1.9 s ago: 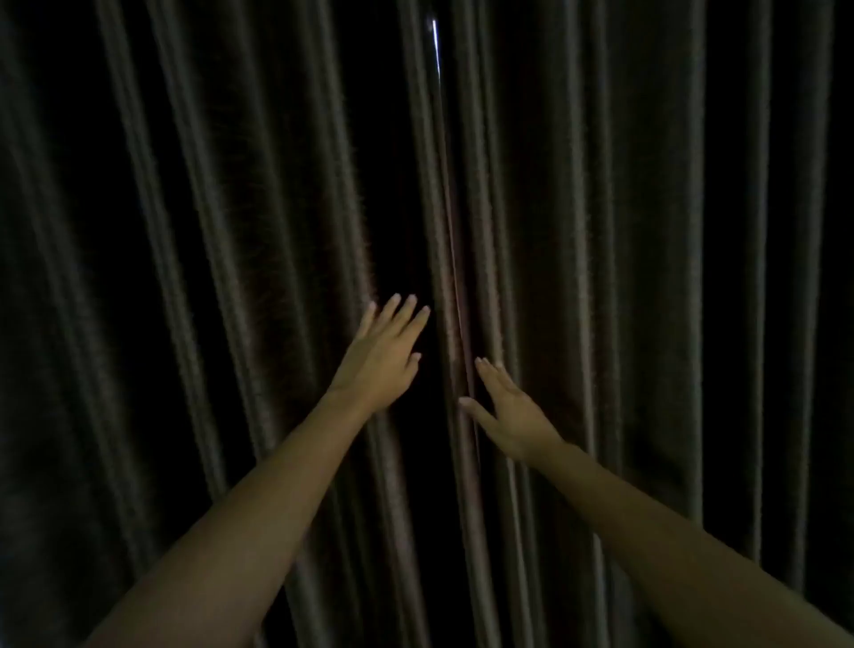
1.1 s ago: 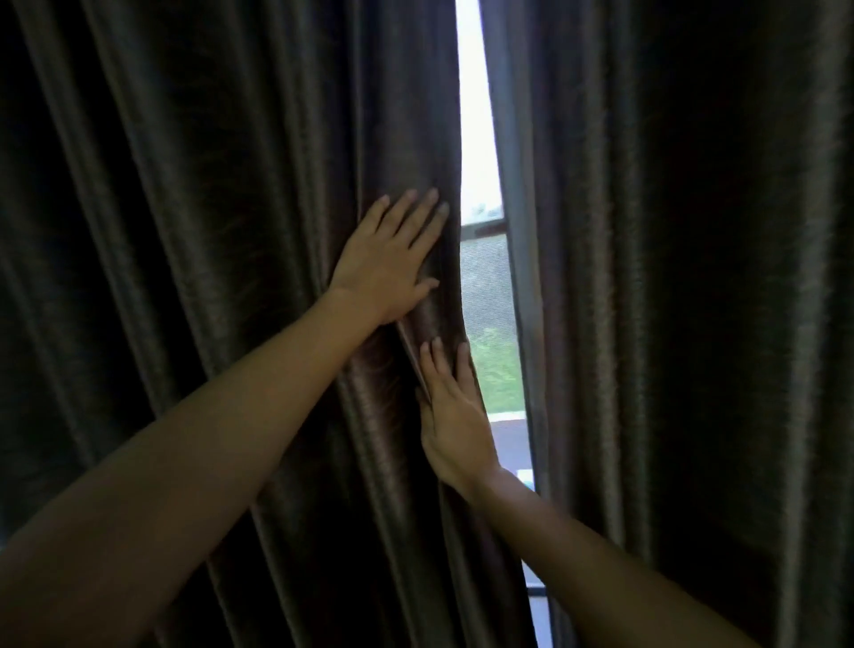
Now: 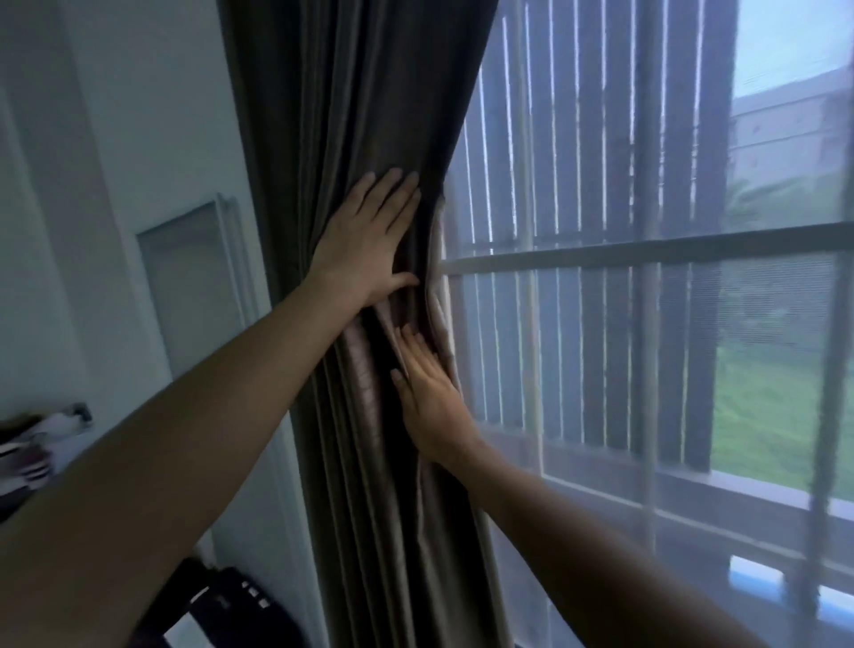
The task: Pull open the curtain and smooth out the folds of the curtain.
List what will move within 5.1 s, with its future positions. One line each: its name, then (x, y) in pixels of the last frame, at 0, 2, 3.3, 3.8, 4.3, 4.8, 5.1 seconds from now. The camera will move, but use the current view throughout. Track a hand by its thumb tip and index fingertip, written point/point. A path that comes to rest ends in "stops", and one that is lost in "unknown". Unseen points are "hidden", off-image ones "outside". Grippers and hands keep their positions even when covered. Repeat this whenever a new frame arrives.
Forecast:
left hand: (420, 273)/(418, 182) outside unknown
right hand: (395, 370)/(399, 327) outside unknown

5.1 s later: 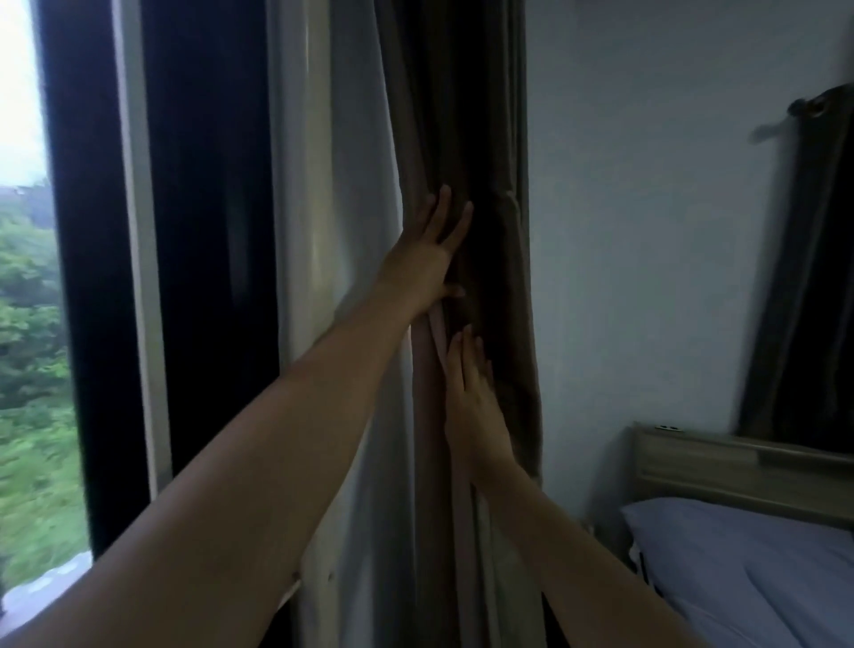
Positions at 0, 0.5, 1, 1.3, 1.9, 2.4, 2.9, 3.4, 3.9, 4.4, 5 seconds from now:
brown curtain panel: (474, 307) (437, 345) (386, 409) outside outside outside outside outside outside outside outside
left hand: (459, 291)/(467, 203) (408, 313)/(425, 217) (296, 302)/(324, 210) (141, 349)/(165, 213) (292, 556)/(197, 374) outside/(191, 561) outside/(238, 544) outside/(259, 554) outside/(194, 592) outside/(207, 593) outside/(253, 571)
right hand: (468, 393)/(464, 338) (418, 450)/(419, 374) (303, 597)/(321, 486) outside outside (319, 596)/(395, 469) outside outside outside outside/(417, 562) outside

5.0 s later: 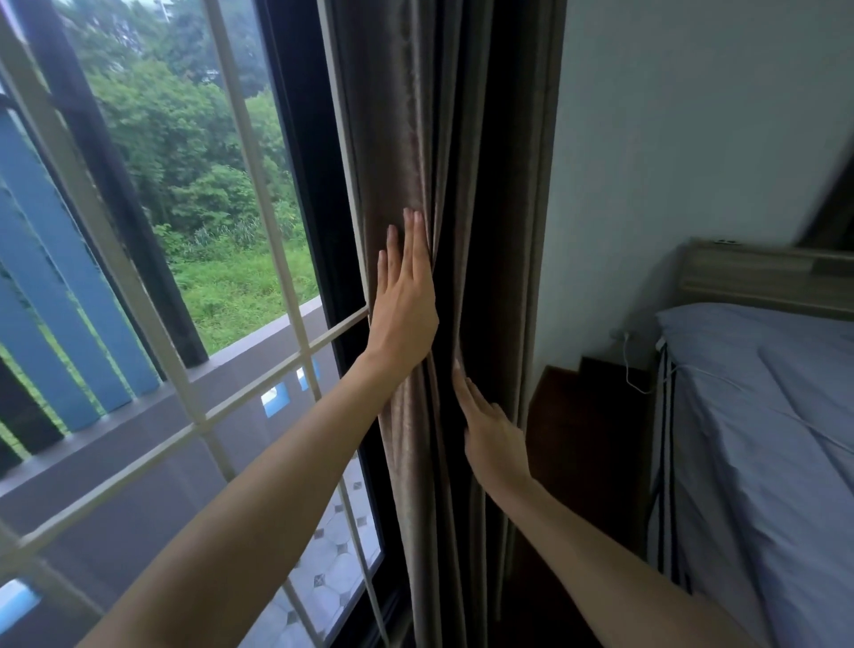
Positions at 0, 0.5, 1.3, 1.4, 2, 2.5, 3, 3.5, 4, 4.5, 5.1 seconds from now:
brown curtain panel: (458, 307) (461, 324) (463, 309) (463, 314) (465, 316) (471, 320) (467, 308) (461, 300) (464, 313) (474, 319) (479, 280)
left hand: (402, 299)/(409, 218) (468, 279)/(417, 222) (415, 297)/(409, 223) (415, 297)/(408, 222) (453, 277)/(422, 227) (479, 289)/(422, 232) (425, 296)/(419, 230) (421, 295)/(412, 229) (434, 290)/(423, 230) (477, 284)/(427, 229) (459, 294)/(443, 229)
right hand: (472, 426)/(460, 366) (452, 442)/(445, 386) (504, 282)/(532, 225) (492, 306)/(516, 252) (474, 415)/(468, 362) (458, 429)/(456, 376) (496, 344)/(505, 295) (497, 319)/(502, 272) (477, 403)/(476, 352) (457, 422)/(455, 381) (516, 295)/(542, 246)

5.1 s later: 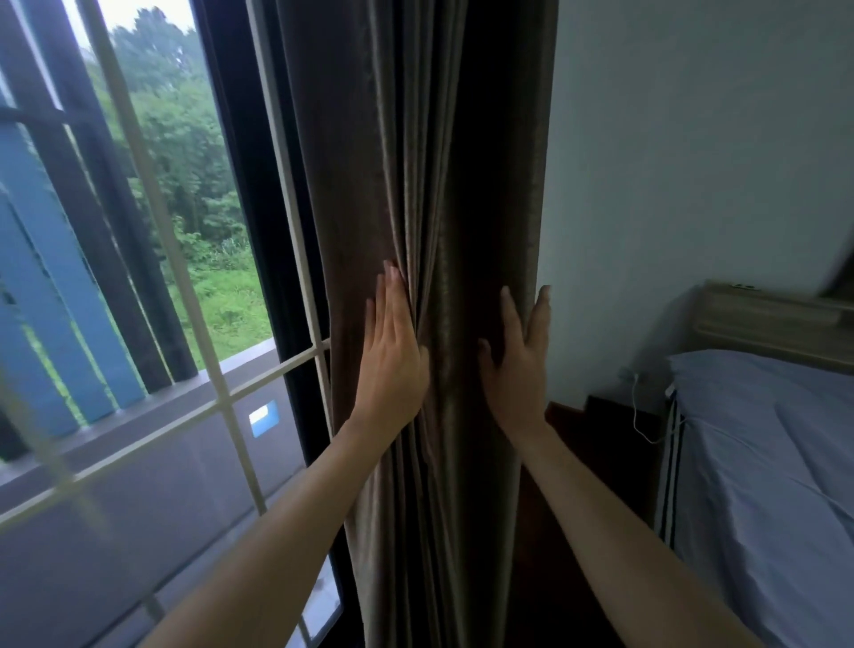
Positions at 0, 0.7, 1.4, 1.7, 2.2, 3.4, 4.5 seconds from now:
brown curtain panel: (438, 327) (425, 318) (430, 299) (431, 308) (427, 322) (398, 321) (387, 332)
left hand: (411, 342)/(390, 273) (423, 341)/(406, 264) (459, 334)/(424, 272) (422, 409)/(392, 380) (439, 422)/(400, 393) (425, 422)/(400, 419) (417, 401)/(399, 394)
right hand: (484, 344)/(513, 293) (444, 413)/(442, 371) (430, 436)/(436, 449) (458, 421)/(456, 425) (453, 431)/(453, 418) (424, 427)/(421, 432) (418, 459)/(409, 459)

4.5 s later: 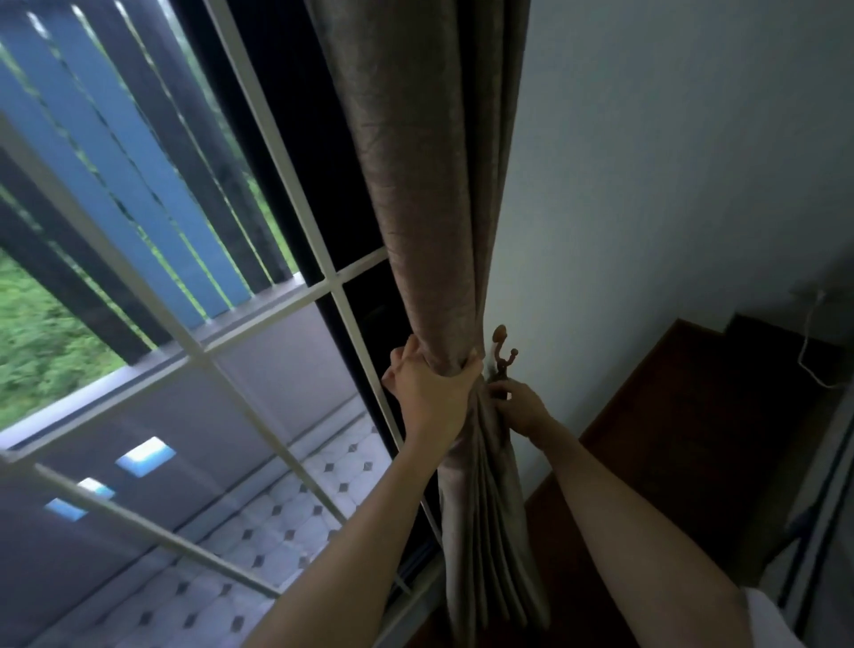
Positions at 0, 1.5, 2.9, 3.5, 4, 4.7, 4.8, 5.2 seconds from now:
brown curtain panel: (440, 254) (476, 239) (503, 228) (500, 226) (494, 238) (511, 230) (510, 226) (519, 223)
brown fabric tieback strap: (494, 408) (478, 576) (483, 465) (487, 435) (498, 403) (498, 397) (498, 395) (517, 409)
left hand: (480, 349)/(452, 343) (503, 371)/(477, 348) (539, 351)/(510, 333) (509, 394)/(467, 352) (468, 406)/(473, 395) (463, 386)/(460, 386) (458, 373)/(454, 370) (485, 379)/(493, 370)
right hand: (489, 400)/(480, 398) (503, 442)/(483, 433) (502, 410)/(509, 356) (502, 390)/(508, 369) (500, 400)/(506, 370) (523, 399)/(526, 370) (519, 400)/(525, 371) (526, 406)/(529, 378)

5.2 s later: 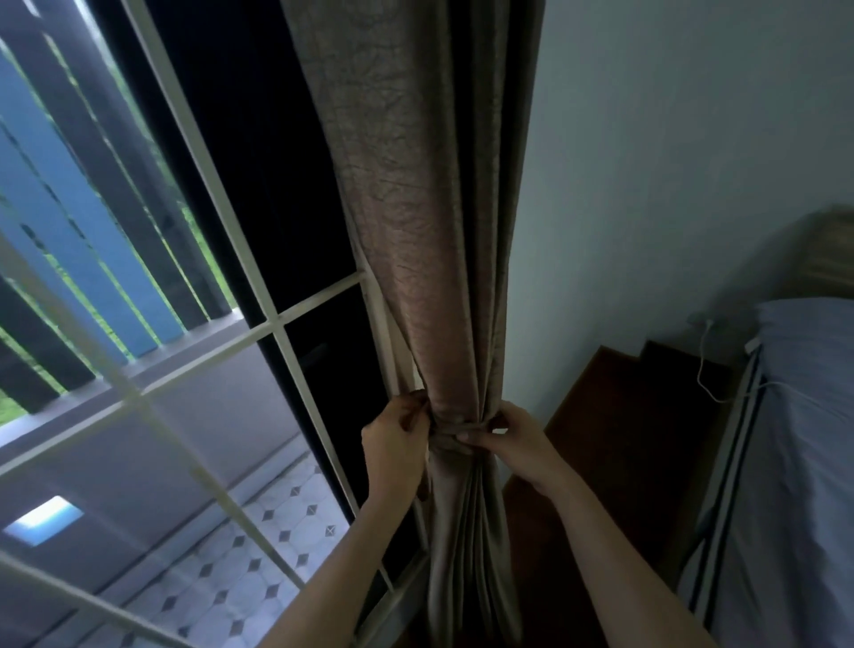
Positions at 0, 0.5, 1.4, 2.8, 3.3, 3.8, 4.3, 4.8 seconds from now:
brown curtain panel: (447, 267) (460, 264) (433, 271) (418, 271) (413, 280) (421, 289) (421, 289) (406, 276)
brown fabric tieback strap: (451, 436) (469, 436) (460, 443) (472, 418) (478, 397) (469, 479) (446, 483) (399, 481)
left hand: (421, 409)/(428, 400) (504, 452)/(467, 391) (469, 430)/(473, 399) (449, 433)/(442, 418) (443, 431)/(428, 408) (444, 456)/(439, 478) (451, 467)/(441, 470) (384, 467)/(388, 459)
right hand: (458, 432)/(461, 406) (499, 433)/(471, 406) (474, 405)/(451, 389) (500, 385)/(501, 366) (484, 383)/(486, 399) (459, 474)/(454, 457) (468, 481)/(452, 483) (415, 480)/(399, 477)

